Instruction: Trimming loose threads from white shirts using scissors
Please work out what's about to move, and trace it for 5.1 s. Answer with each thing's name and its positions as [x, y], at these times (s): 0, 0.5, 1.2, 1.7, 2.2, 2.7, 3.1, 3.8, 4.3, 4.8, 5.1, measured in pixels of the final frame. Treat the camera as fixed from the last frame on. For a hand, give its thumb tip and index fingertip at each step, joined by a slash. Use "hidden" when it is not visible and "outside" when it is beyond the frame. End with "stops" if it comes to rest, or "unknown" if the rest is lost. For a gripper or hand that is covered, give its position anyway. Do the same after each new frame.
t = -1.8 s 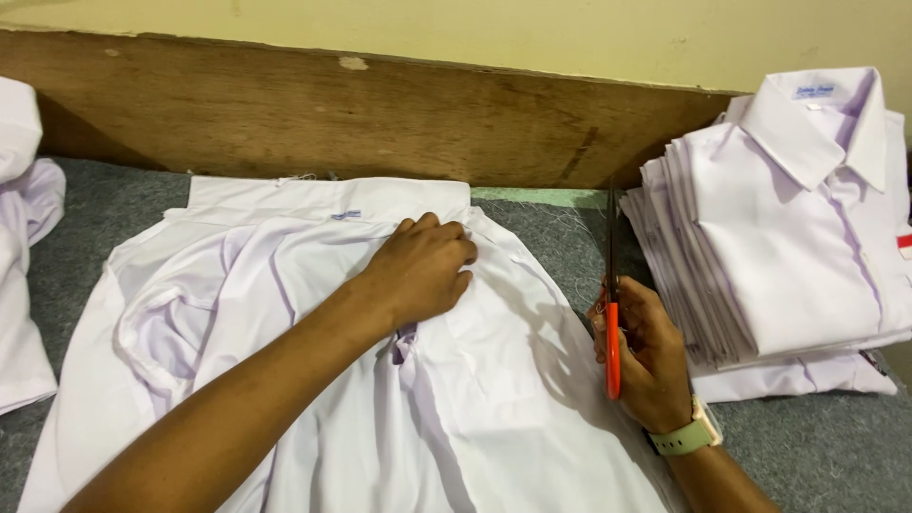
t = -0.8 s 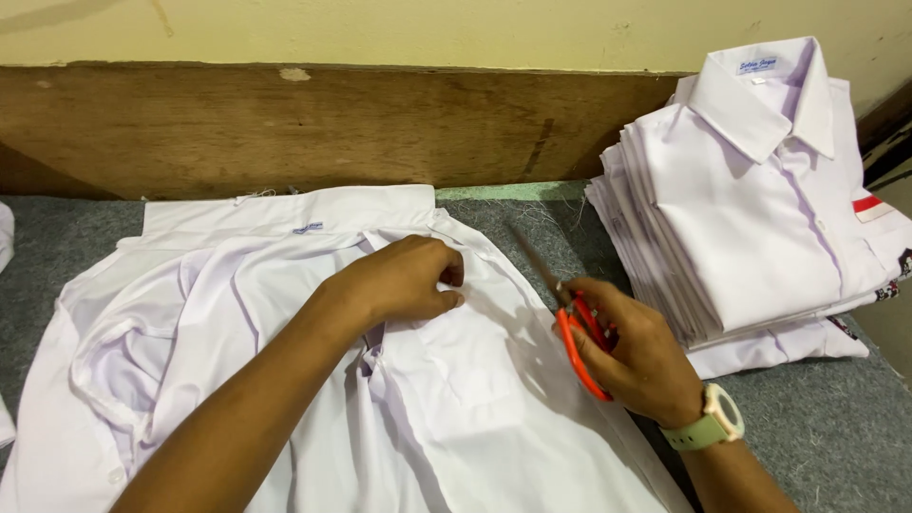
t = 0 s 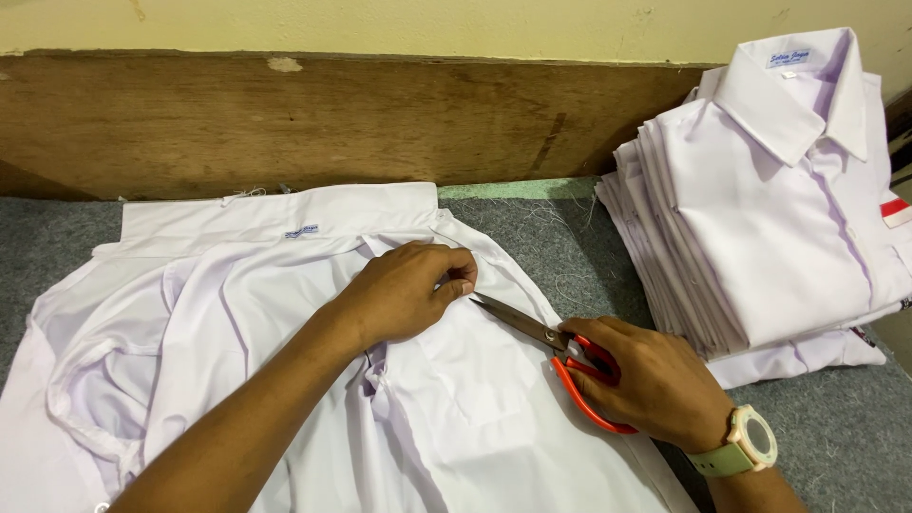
red-handled scissors: [554, 339] [547, 335] [557, 326] [576, 316] [575, 323] [568, 315] [562, 311] [561, 311] [556, 308] stops
left hand: [465, 285]/[461, 295] [469, 280]/[464, 291] [512, 226]/[509, 238] [535, 207]/[559, 196] [492, 260]/[497, 255] [485, 267]/[503, 242] [484, 250]/[485, 256] [481, 247]/[483, 228] stops
right hand: [576, 374]/[561, 325] [570, 368]/[555, 323] [575, 360]/[563, 315] [589, 346]/[584, 308] [586, 356]/[582, 326] [579, 351]/[576, 313] [577, 348]/[575, 304] [578, 348]/[575, 301] [573, 347]/[569, 298] stops

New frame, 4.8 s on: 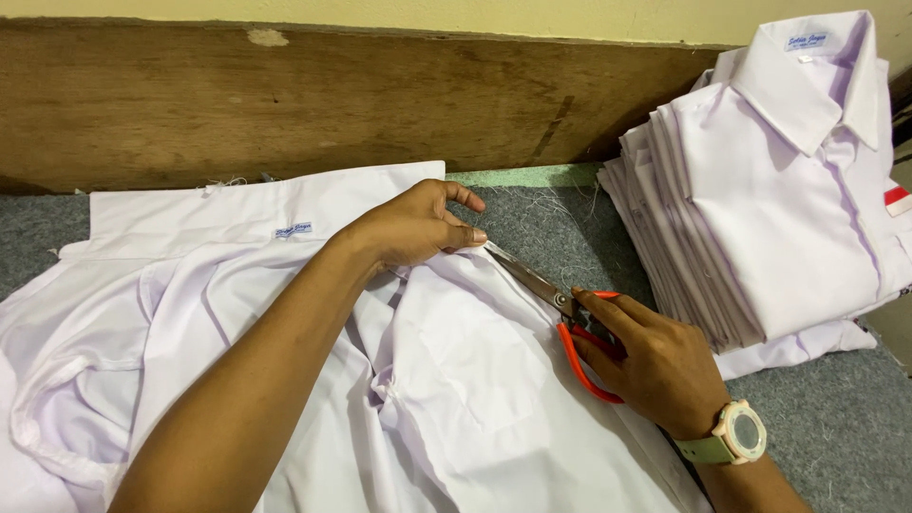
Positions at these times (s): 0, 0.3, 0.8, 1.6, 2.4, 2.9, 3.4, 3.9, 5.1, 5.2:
red-handled scissors: [561, 301] [560, 300] [559, 297] [558, 298] [599, 277] [605, 279] [626, 289] [645, 301] [639, 379] [640, 376]
left hand: [485, 236]/[483, 214] [485, 237]/[482, 213] [483, 235]/[488, 217] [480, 234]/[490, 215] [494, 233]/[495, 233] [493, 261]/[502, 244] [553, 309]/[563, 279] [528, 309]/[550, 299] [529, 319]/[543, 296] [526, 322]/[543, 302]
right hand: [579, 339]/[575, 292] [579, 339]/[576, 293] [572, 335]/[571, 290] [571, 334]/[572, 289] [588, 311]/[599, 267] [593, 308]/[607, 267] [615, 314]/[628, 268] [691, 333]/[615, 298] [661, 424]/[639, 376] [667, 416]/[642, 371]

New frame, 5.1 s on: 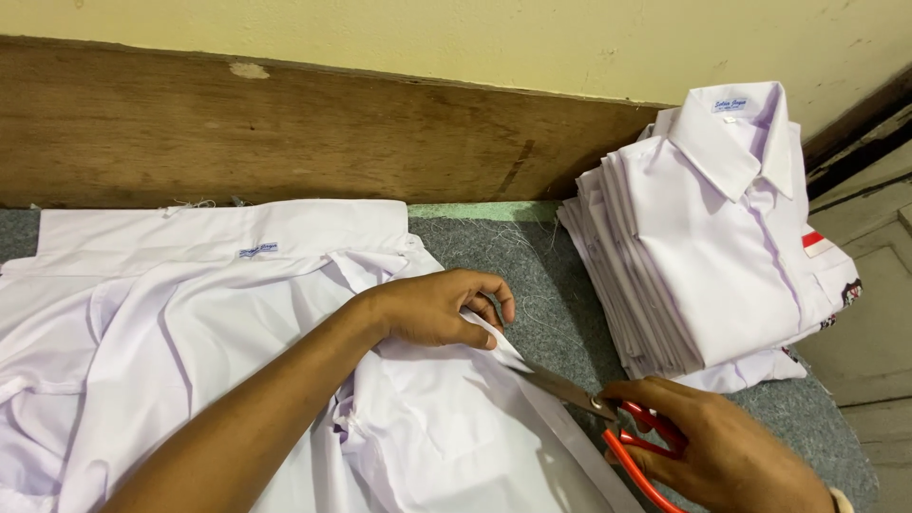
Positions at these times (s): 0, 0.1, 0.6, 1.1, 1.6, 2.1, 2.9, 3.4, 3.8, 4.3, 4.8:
red-handled scissors: [597, 405] [598, 403] [598, 392] [599, 383] [597, 384] [592, 386] [589, 383] [584, 383] stops
left hand: [493, 345]/[507, 323] [491, 348]/[506, 329] [492, 354]/[507, 346] [492, 350]/[507, 348] stops
right hand: [617, 449]/[596, 402] [623, 441]/[599, 398] [627, 429]/[606, 379] [622, 418]/[605, 370] [623, 416]/[603, 369] [622, 419]/[599, 375] [619, 414]/[596, 370] [608, 415]/[587, 368] [605, 417]/[584, 368] [609, 420]/[589, 369] [602, 414]/[585, 364]

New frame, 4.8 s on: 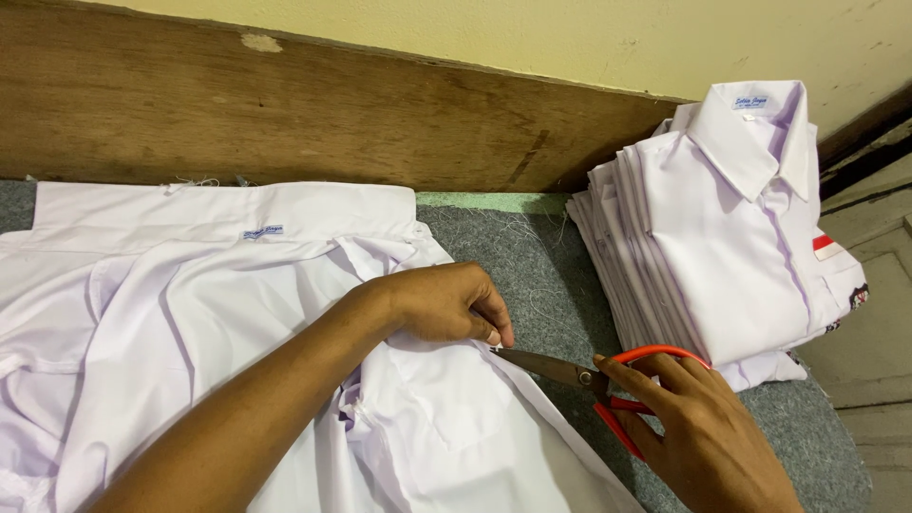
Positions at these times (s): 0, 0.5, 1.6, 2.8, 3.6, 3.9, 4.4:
red-handled scissors: [587, 378] [587, 378] [613, 354] [605, 389] [586, 379] [579, 375] [580, 372]
left hand: [495, 340]/[510, 348] [495, 340]/[511, 347] [501, 355]/[510, 345] [508, 326]/[505, 330] stops
right hand: [609, 411]/[594, 361] [610, 416]/[594, 365] [629, 391]/[618, 335] [619, 430]/[608, 383] [614, 420]/[596, 370] [604, 414]/[592, 365] [607, 412]/[597, 362]

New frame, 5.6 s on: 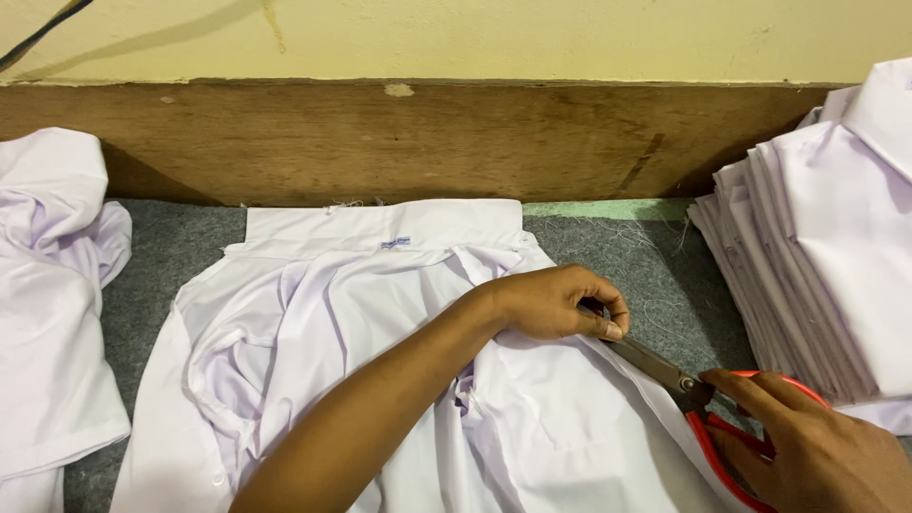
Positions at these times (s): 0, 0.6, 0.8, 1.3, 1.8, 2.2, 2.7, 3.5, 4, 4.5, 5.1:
red-handled scissors: [688, 385] [681, 384] [678, 380] [665, 380] [667, 378] [662, 379] [689, 380] [750, 424] [715, 438] [711, 429] [709, 416]
unbuttoned white shirt: [409, 382] [412, 388] [411, 386] [411, 395] [411, 386] [410, 386] [411, 382] [417, 380] [422, 385] stops
left hand: [620, 335]/[620, 339] [622, 339]/[622, 339] [620, 338]/[621, 340] [618, 342]/[618, 343] [621, 341]/[621, 343] [619, 342]/[619, 344] [618, 298]/[623, 298] [627, 347]/[623, 337] [634, 342]/[630, 341] [637, 326]/[638, 329] [641, 319]/[633, 324]
right hand: [720, 431]/[711, 369] [712, 430]/[702, 367] [712, 430]/[699, 369] [684, 425]/[688, 366] [695, 426]/[687, 369] [689, 430]/[679, 374] [709, 427]/[706, 365] [768, 479]/[769, 412] [727, 489]/[733, 437] [716, 477]/[725, 434] [712, 462]/[725, 417]

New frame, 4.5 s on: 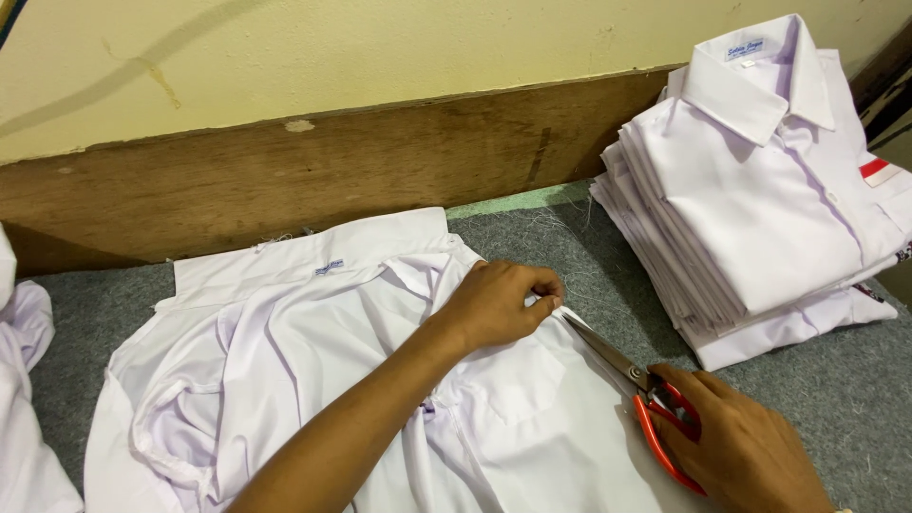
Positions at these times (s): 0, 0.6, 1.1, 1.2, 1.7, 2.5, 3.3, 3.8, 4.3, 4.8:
red-handled scissors: [637, 376] [631, 365] [626, 354] [623, 359] [619, 356] [610, 344] [679, 382] [690, 384] stops
unbuttoned white shirt: [379, 396] [380, 396] [383, 400] [384, 409] [395, 419] [392, 408] [401, 438] [408, 439] [415, 442] [420, 449]
left hand: [555, 299]/[558, 302] [558, 292]/[554, 299] [555, 298]/[556, 306] [557, 298]/[555, 306] [556, 296]/[553, 305] [553, 294]/[552, 302] [567, 314]/[562, 288] [561, 270]/[570, 265] [575, 318]/[571, 311] [583, 311]/[581, 296]
right hand: [646, 416]/[650, 378] [639, 404]/[646, 363] [635, 402]/[640, 364] [632, 399]/[638, 360] [631, 388]/[636, 358] [625, 381]/[624, 349] [697, 427]/[694, 386] [697, 430]/[705, 383] stops

